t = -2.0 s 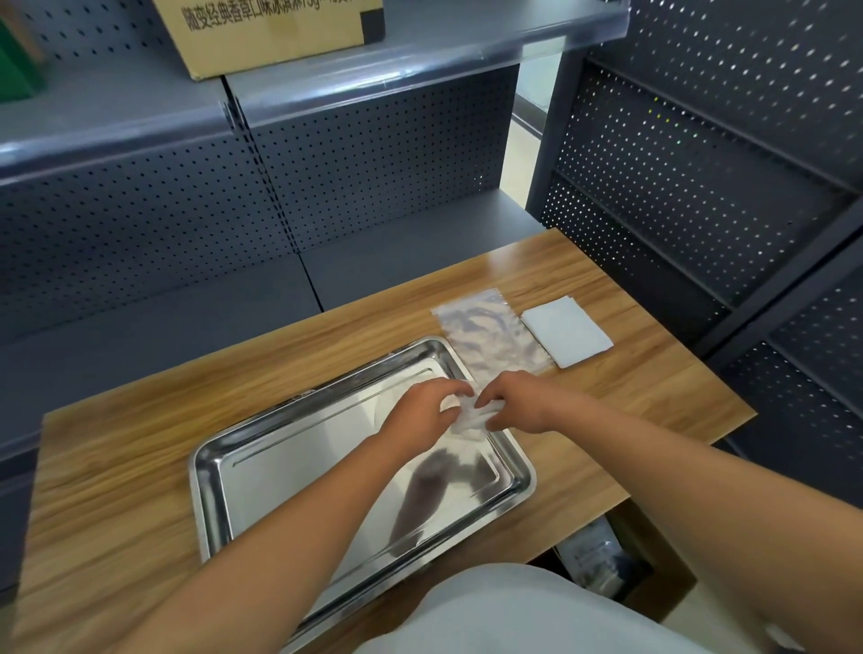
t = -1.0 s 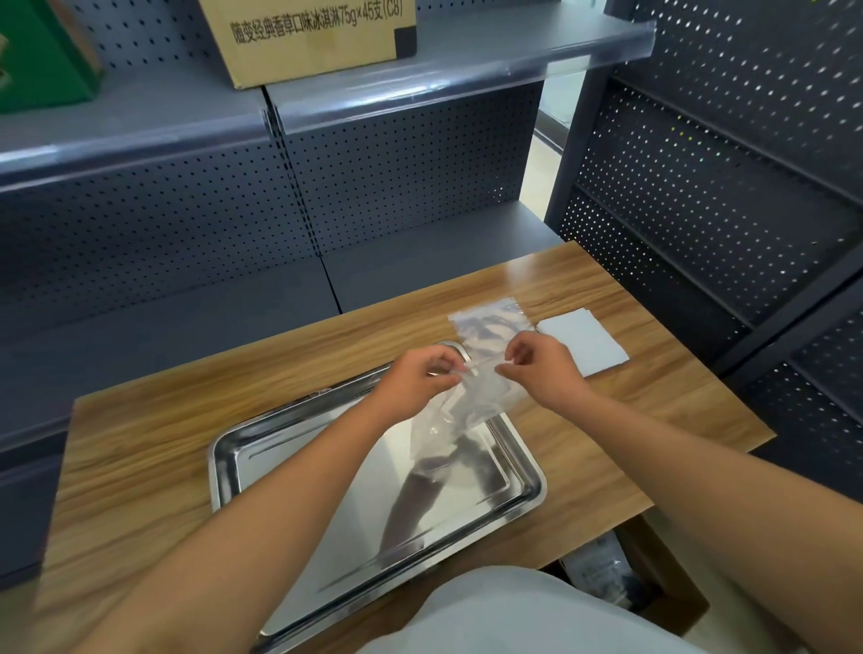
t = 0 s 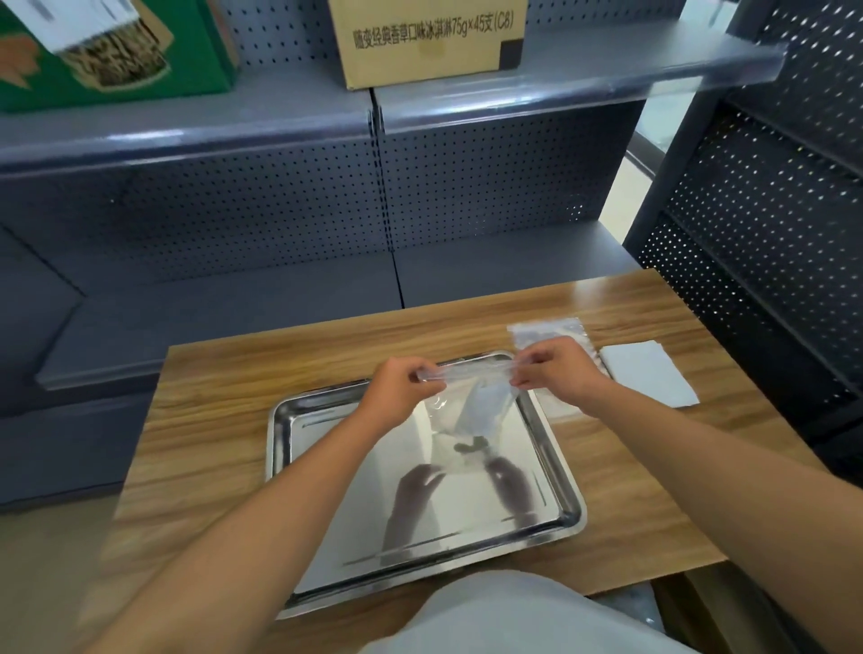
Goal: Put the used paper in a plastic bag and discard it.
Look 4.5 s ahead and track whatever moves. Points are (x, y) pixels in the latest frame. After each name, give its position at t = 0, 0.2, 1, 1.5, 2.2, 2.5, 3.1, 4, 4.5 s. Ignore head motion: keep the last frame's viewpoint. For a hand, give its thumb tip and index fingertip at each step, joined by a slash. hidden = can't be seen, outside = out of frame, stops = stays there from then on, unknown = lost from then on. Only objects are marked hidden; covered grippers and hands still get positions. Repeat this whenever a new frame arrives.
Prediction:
clear plastic bag with used paper: (471, 409) (461, 405) (411, 391) (414, 392) (412, 398) (415, 399) (448, 402) (483, 415) (600, 427)
left hand: (447, 387)/(442, 379) (435, 377)/(430, 371) (431, 345)/(433, 347) (427, 349)/(425, 343) (435, 356)/(435, 355) (433, 352)/(432, 353) (448, 361)/(445, 359) (510, 376)/(506, 375) (683, 399)/(669, 407)
right hand: (516, 379)/(515, 373) (507, 366)/(507, 363) (450, 357)/(453, 337) (432, 352)/(436, 349) (436, 355)/(437, 355) (463, 361)/(461, 358) (459, 365)/(462, 365) (519, 374)/(522, 370) (685, 405)/(684, 403)

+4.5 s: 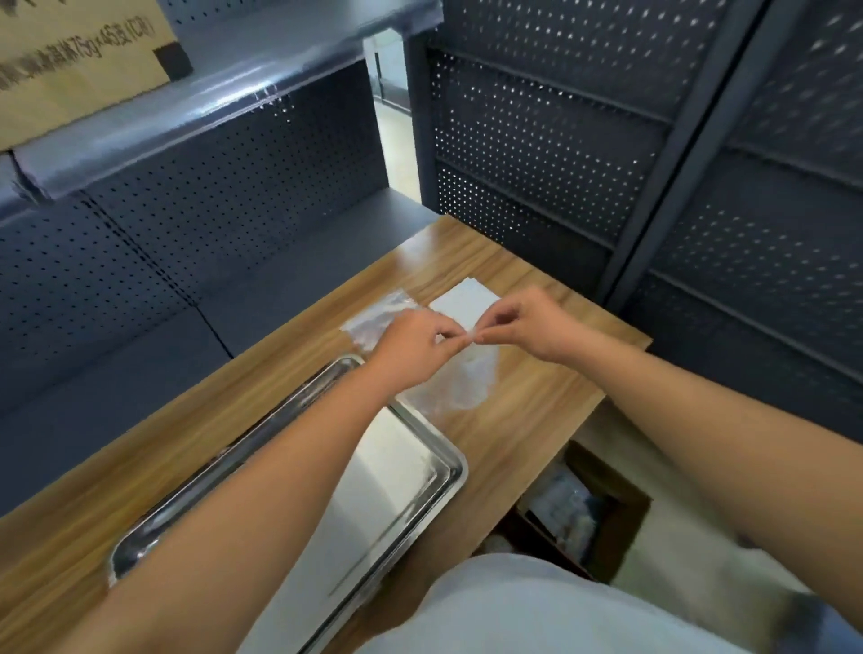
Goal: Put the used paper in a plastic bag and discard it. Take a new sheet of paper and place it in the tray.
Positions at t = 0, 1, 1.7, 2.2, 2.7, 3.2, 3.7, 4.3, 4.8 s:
clear plastic bag with used paper: (453, 378) (632, 453) (564, 514) stops
left hand: (468, 337)/(464, 348) (641, 416)/(628, 430) (639, 427)/(637, 428) (475, 332)/(481, 340) (142, 287)/(157, 315) outside (243, 302)/(257, 321) (477, 329)/(445, 317) (473, 319)/(442, 324)
right hand: (473, 340)/(473, 338) (728, 429)/(714, 425) (701, 428)/(690, 425) (538, 330)/(532, 328) (225, 307)/(219, 308) outside (361, 276)/(361, 270) (493, 307)/(505, 297) (501, 305)/(500, 308)

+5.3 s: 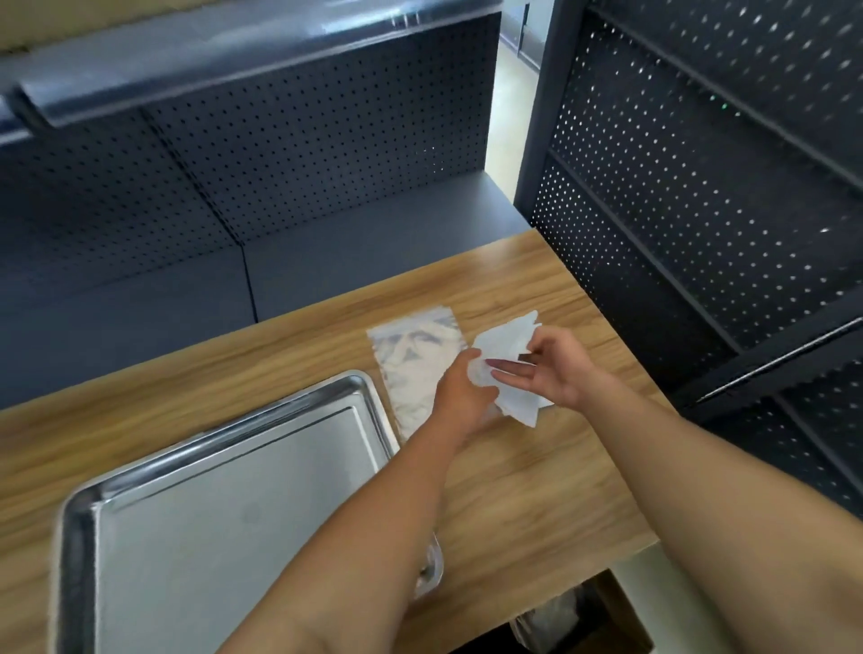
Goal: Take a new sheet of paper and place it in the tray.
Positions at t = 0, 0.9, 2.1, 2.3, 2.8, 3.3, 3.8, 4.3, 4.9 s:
new white paper sheet: (512, 378) (304, 534) (259, 592) (264, 582) (263, 532) (270, 531) (254, 536) (262, 539) (297, 525)
left hand: (495, 393)/(483, 352) (245, 560)/(267, 540) (223, 619)/(185, 537) (243, 617)/(205, 539) (160, 495)/(166, 460) (195, 571)/(168, 551) (207, 564)/(198, 548) (225, 544)/(215, 539) (194, 564)/(194, 559)
right hand: (525, 353)/(512, 342) (277, 569)/(273, 568) (287, 539)/(286, 522) (283, 529)/(289, 520) (282, 442)/(280, 462) (289, 548)/(297, 529) (246, 521)/(266, 526) (319, 496)/(308, 512) (363, 471)/(339, 422)

